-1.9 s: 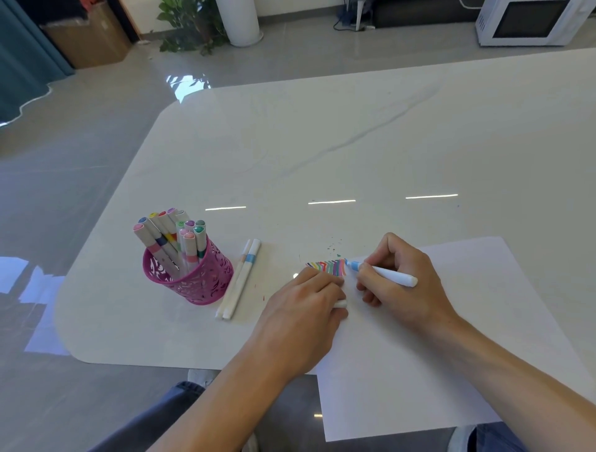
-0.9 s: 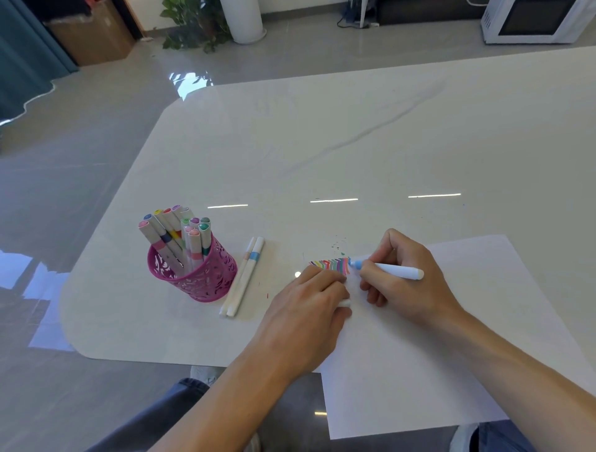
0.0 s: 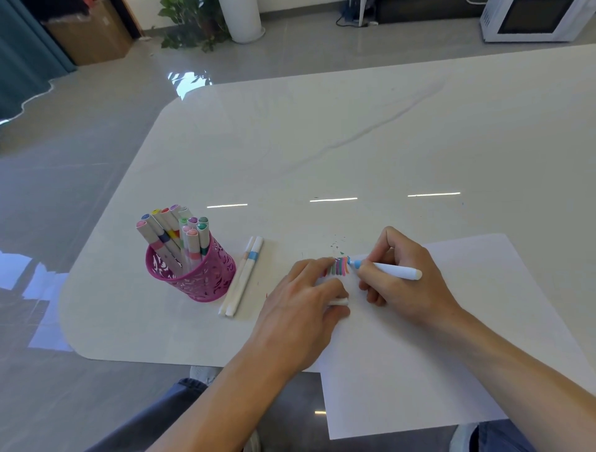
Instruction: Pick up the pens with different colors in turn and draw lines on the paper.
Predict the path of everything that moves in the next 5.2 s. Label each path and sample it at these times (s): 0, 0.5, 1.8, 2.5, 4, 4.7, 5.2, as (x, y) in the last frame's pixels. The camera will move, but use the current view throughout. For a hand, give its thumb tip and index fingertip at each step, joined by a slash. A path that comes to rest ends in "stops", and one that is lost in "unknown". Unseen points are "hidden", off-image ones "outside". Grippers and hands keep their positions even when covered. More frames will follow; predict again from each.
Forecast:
white marker with light blue band: (386, 269) (387, 269) (403, 255) (414, 239) (324, 251) (151, 225) (166, 234)
left hand: (347, 303)/(344, 296) (346, 304)/(344, 295) (345, 304)/(341, 295) (333, 274)/(340, 263) (303, 246)/(307, 232) (145, 211)/(118, 180) (186, 236)/(183, 229)
right hand: (364, 267)/(376, 266) (362, 267)/(376, 267) (380, 252)/(390, 254) (385, 240)/(383, 248) (378, 245)/(380, 248) (377, 275)/(372, 265) (380, 284)/(369, 271)

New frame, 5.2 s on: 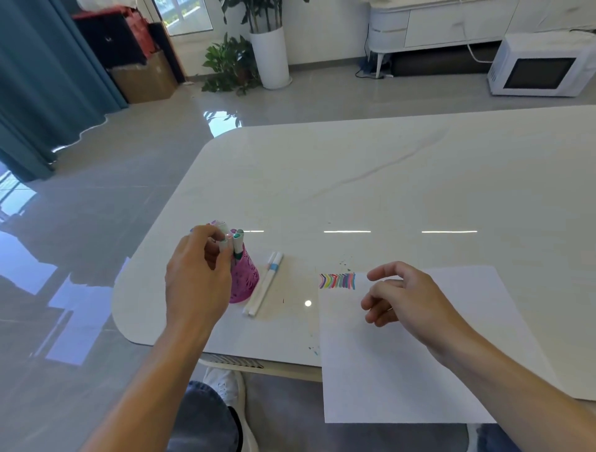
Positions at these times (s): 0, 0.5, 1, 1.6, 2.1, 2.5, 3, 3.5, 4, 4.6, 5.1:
white marker with light blue band: (216, 239) (223, 246) (228, 252) stops
white marker with blue band: (266, 284) (266, 284) (283, 257) (337, 292) (377, 286) (383, 297) (380, 299) (390, 270) (388, 271) (391, 281) (393, 272)
left hand: (227, 243)/(226, 238) (270, 252)/(267, 234) (275, 283)/(279, 259) (335, 278)/(328, 245) (365, 280)/(365, 272) (355, 294)/(359, 301) (342, 295)/(357, 304) (354, 306)/(357, 301) (354, 309)/(358, 302) stops
right hand: (378, 293)/(369, 282) (378, 293)/(371, 283) (387, 299)/(380, 291) (369, 289)/(365, 293) (370, 292)/(363, 284) (363, 298)/(386, 313) (359, 293)/(402, 316) (387, 272)/(371, 256) (363, 269)/(369, 266) (371, 284)/(380, 285) (377, 270)/(385, 274)

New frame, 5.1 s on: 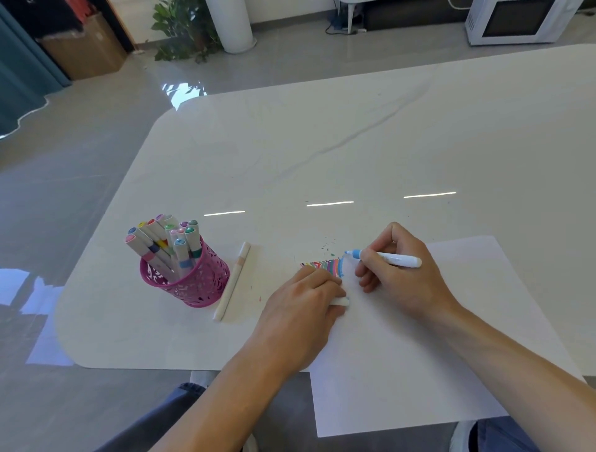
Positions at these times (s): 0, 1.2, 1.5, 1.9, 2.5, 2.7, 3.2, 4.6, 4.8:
white marker with blue band: (385, 258) (396, 247) (392, 254) (383, 259) (378, 257) (359, 249) (194, 240) stops
white marker with pale pink band: (232, 281) (232, 281) (232, 281) (232, 281) (232, 281) (232, 281) (232, 281) (232, 281) (238, 266)
left hand: (344, 303)/(345, 291) (326, 284)/(336, 277) (328, 281)/(342, 272) (335, 284)/(350, 287) (330, 273)/(347, 271) (317, 261)/(322, 254) (167, 217)/(169, 195) (251, 279)/(248, 251) (247, 285)/(239, 261)
right hand: (365, 253)/(375, 258) (384, 247)/(376, 254) (383, 260)/(372, 263) (375, 260)/(369, 268) (368, 253)/(363, 266) (358, 249)/(353, 259) (355, 273)/(353, 274) (361, 280)/(349, 275) (362, 278)/(351, 275)

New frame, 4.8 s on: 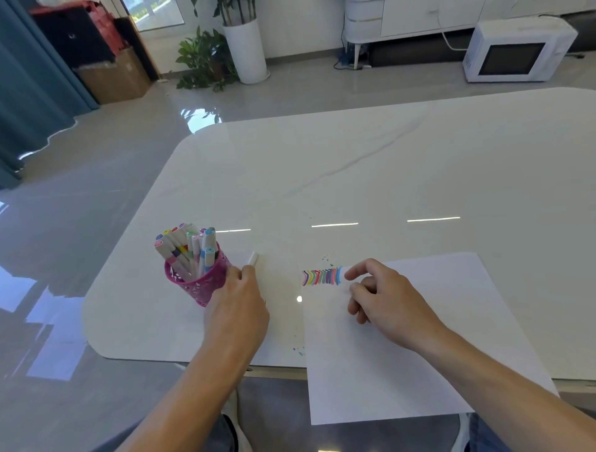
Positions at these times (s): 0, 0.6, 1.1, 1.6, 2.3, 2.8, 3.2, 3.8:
white marker with pale pink band: (251, 262) (293, 293) (346, 291) (352, 301) (372, 277) (377, 270) (377, 278) (376, 271)
left hand: (255, 288)/(248, 266) (294, 276)/(290, 252) (332, 286)/(327, 282) (326, 296)/(334, 310) (336, 305)/(339, 301) stops
right hand: (356, 285)/(347, 281) (343, 284)/(339, 288) (339, 297)/(336, 296) (340, 303)/(371, 311) (372, 263)/(353, 266) (357, 262)/(359, 264) (354, 277)/(369, 279) (354, 268)/(368, 272)

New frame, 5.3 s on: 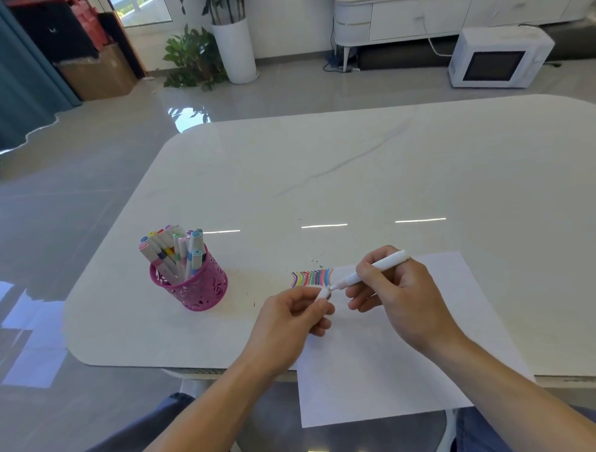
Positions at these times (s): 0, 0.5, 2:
white marker with pale pink band: (371, 270) (358, 279) (162, 245)
left hand: (325, 300)/(330, 294) (326, 303)/(336, 296) (151, 223)/(145, 195)
right hand: (362, 263)/(361, 277) (356, 270)/(358, 286) (348, 297)/(344, 288)

